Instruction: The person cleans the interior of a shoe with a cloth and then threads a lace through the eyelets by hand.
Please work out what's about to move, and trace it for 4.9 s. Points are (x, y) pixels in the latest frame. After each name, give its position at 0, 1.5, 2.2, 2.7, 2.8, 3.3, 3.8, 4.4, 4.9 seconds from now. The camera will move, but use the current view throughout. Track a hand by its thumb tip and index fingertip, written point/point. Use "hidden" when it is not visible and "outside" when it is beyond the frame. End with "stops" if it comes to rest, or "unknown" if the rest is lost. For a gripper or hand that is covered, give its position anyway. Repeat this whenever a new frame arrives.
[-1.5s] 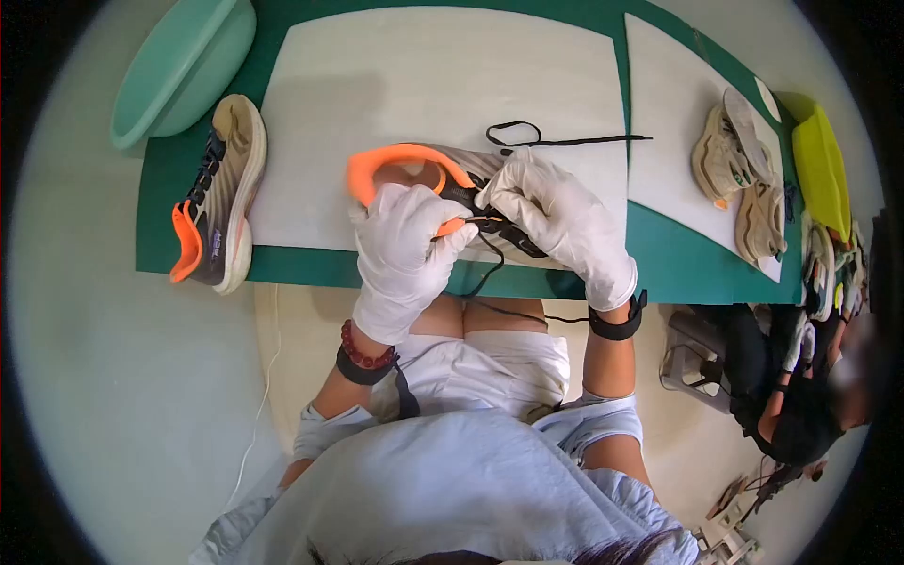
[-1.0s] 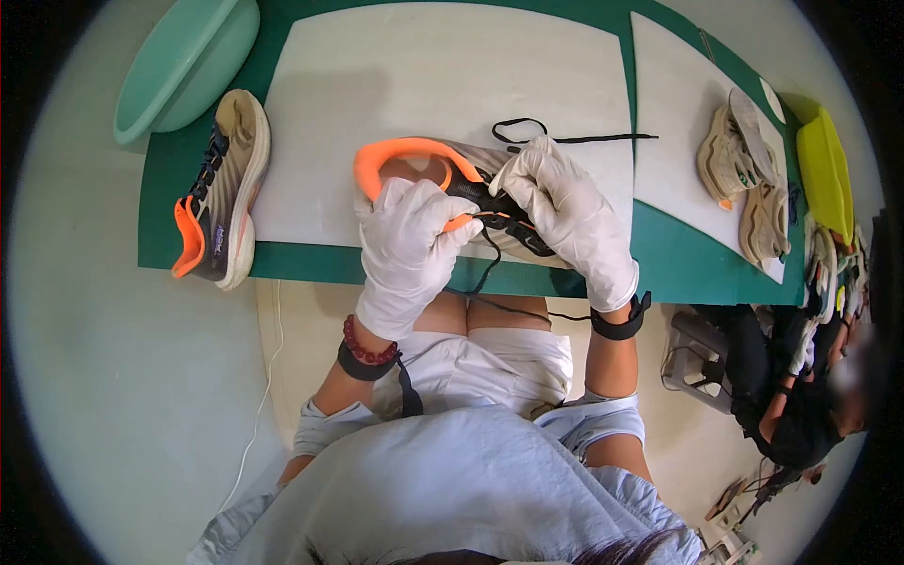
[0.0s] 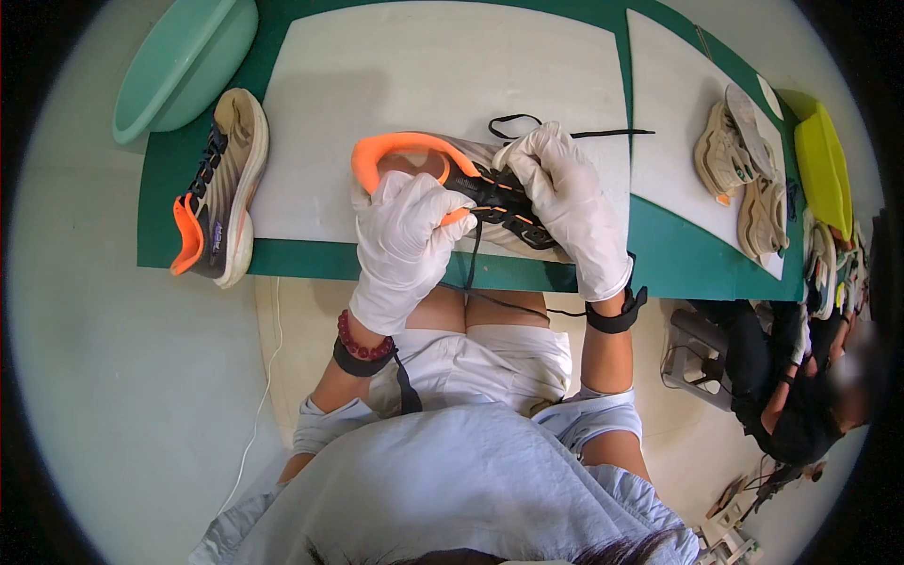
right hand: (520, 158)/(512, 160) (490, 196)/(496, 195) (507, 183)/(510, 180) (510, 173)/(516, 170) (510, 174)/(515, 173) (509, 172)/(515, 168) (510, 170)/(512, 171) (514, 162)/(516, 164) (514, 162)/(514, 166)

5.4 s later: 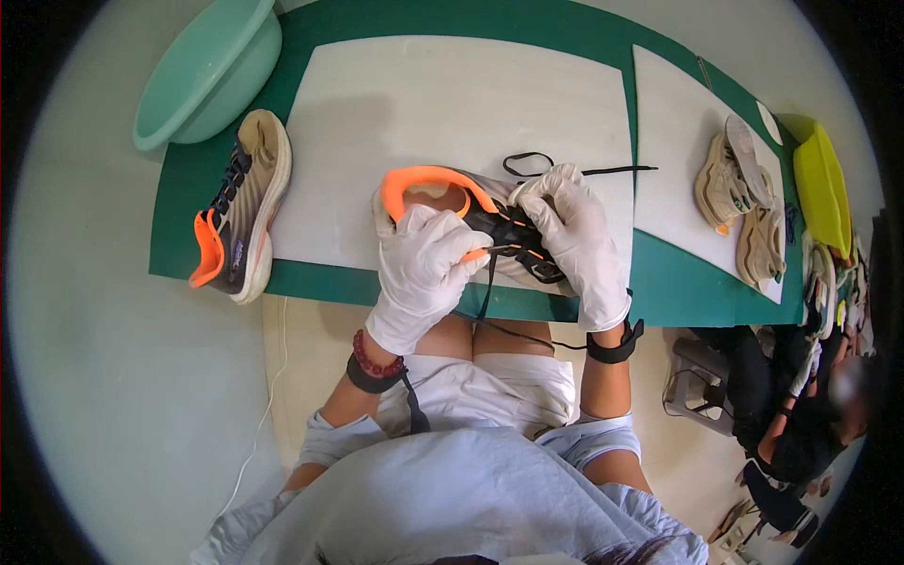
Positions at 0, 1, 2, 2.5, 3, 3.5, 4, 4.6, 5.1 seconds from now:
black shoelace: (524, 247) (523, 246) (523, 252) (526, 251) (527, 249) (527, 246) (531, 242) (527, 242) (540, 188)
right hand: (525, 201)/(526, 202) (526, 197)/(527, 196) (514, 234)/(506, 225) (520, 227)/(517, 225) (520, 222)/(523, 221) (529, 214)/(531, 214) (535, 202)/(535, 204) (539, 197)/(539, 194) (493, 239)/(486, 226)

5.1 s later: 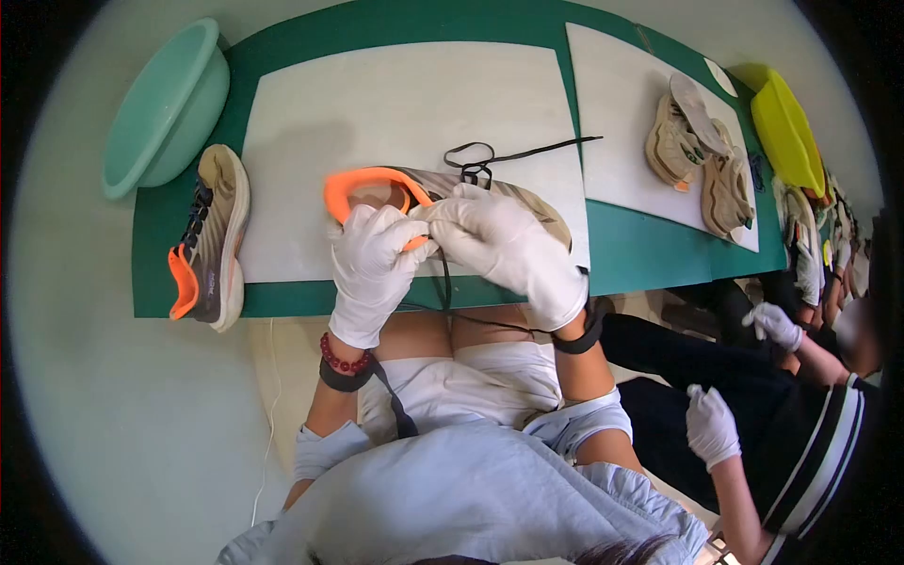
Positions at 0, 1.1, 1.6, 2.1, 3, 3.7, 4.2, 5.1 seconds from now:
beige sneaker with orange collar: (445, 215) (437, 213) (435, 211) (435, 209) stops
black shoelace: (476, 172) (476, 237) (473, 232) (473, 230) (475, 226) (461, 235) (468, 234) (470, 226)
right hand: (437, 228)/(431, 218) (458, 208)/(462, 210) (462, 199)/(469, 203) (462, 191)/(466, 194) (463, 182)/(467, 185) (460, 217)/(441, 206) (455, 210)/(450, 212) (460, 202)/(457, 200)

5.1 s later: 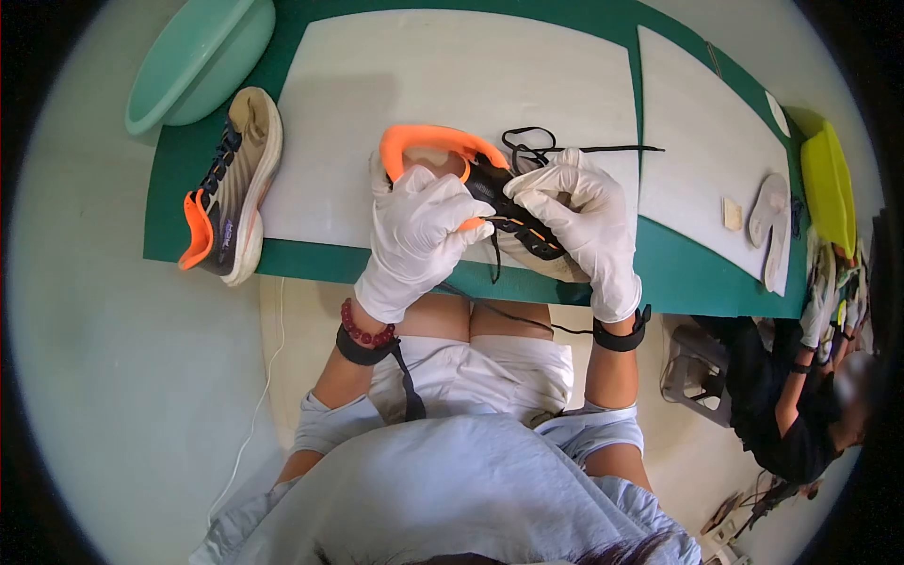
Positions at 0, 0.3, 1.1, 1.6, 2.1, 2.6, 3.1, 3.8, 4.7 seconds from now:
black shoelace: (525, 225) (527, 223) (530, 220) (529, 218) (528, 215) (508, 234) (521, 233) stops
right hand: (521, 197)/(517, 194) (527, 190)/(528, 196) (534, 179)/(531, 178) (536, 172)/(532, 173) (538, 176)/(532, 173) (499, 208)/(488, 203) (510, 205)/(515, 202) (530, 192)/(524, 188) (537, 187)/(530, 179)

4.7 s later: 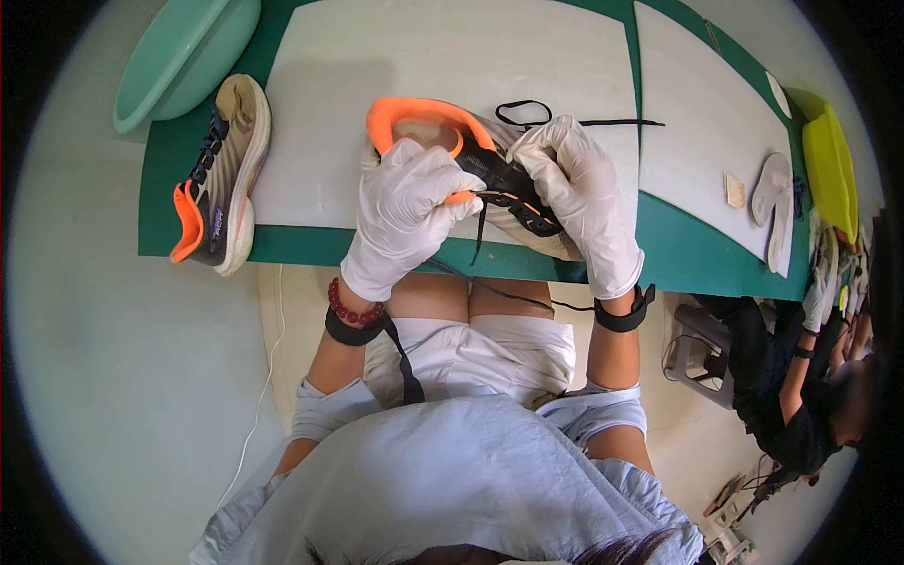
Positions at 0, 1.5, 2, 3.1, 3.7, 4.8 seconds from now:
right hand: (533, 161)/(526, 153) (531, 138)/(536, 139) (535, 138)/(538, 136) (509, 177)/(507, 175) (526, 161)/(523, 161) (520, 152)/(515, 146)

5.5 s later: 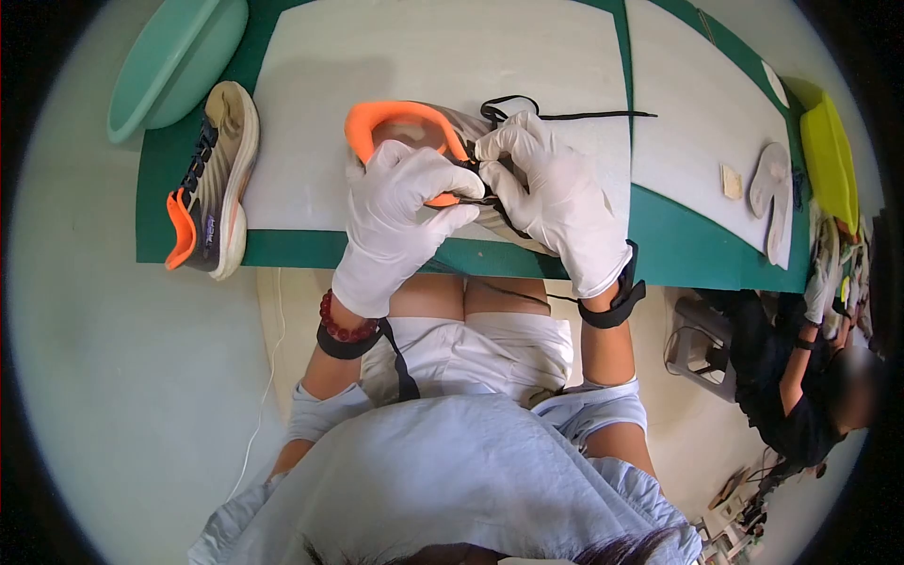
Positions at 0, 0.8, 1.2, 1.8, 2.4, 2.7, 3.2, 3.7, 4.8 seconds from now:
black shoelace: (501, 209) (504, 215) (524, 186) (529, 185) (499, 166) (478, 155) (479, 155) (485, 156) (479, 164)
left hand: (464, 217)/(471, 189) (466, 223)/(464, 196) (462, 219)/(463, 203) (464, 205)/(456, 185) (423, 196)/(405, 155) (445, 155)/(446, 134) (448, 146)/(450, 124) (459, 148)/(457, 136) (456, 144)/(448, 133)
right hand: (488, 168)/(493, 155) (482, 179)/(479, 170) (521, 122)/(522, 116) (644, 140)/(679, 99) (512, 191)/(521, 152) (487, 173)/(495, 150) (483, 193)/(497, 186) (485, 198)/(497, 191) (482, 239)/(490, 228)

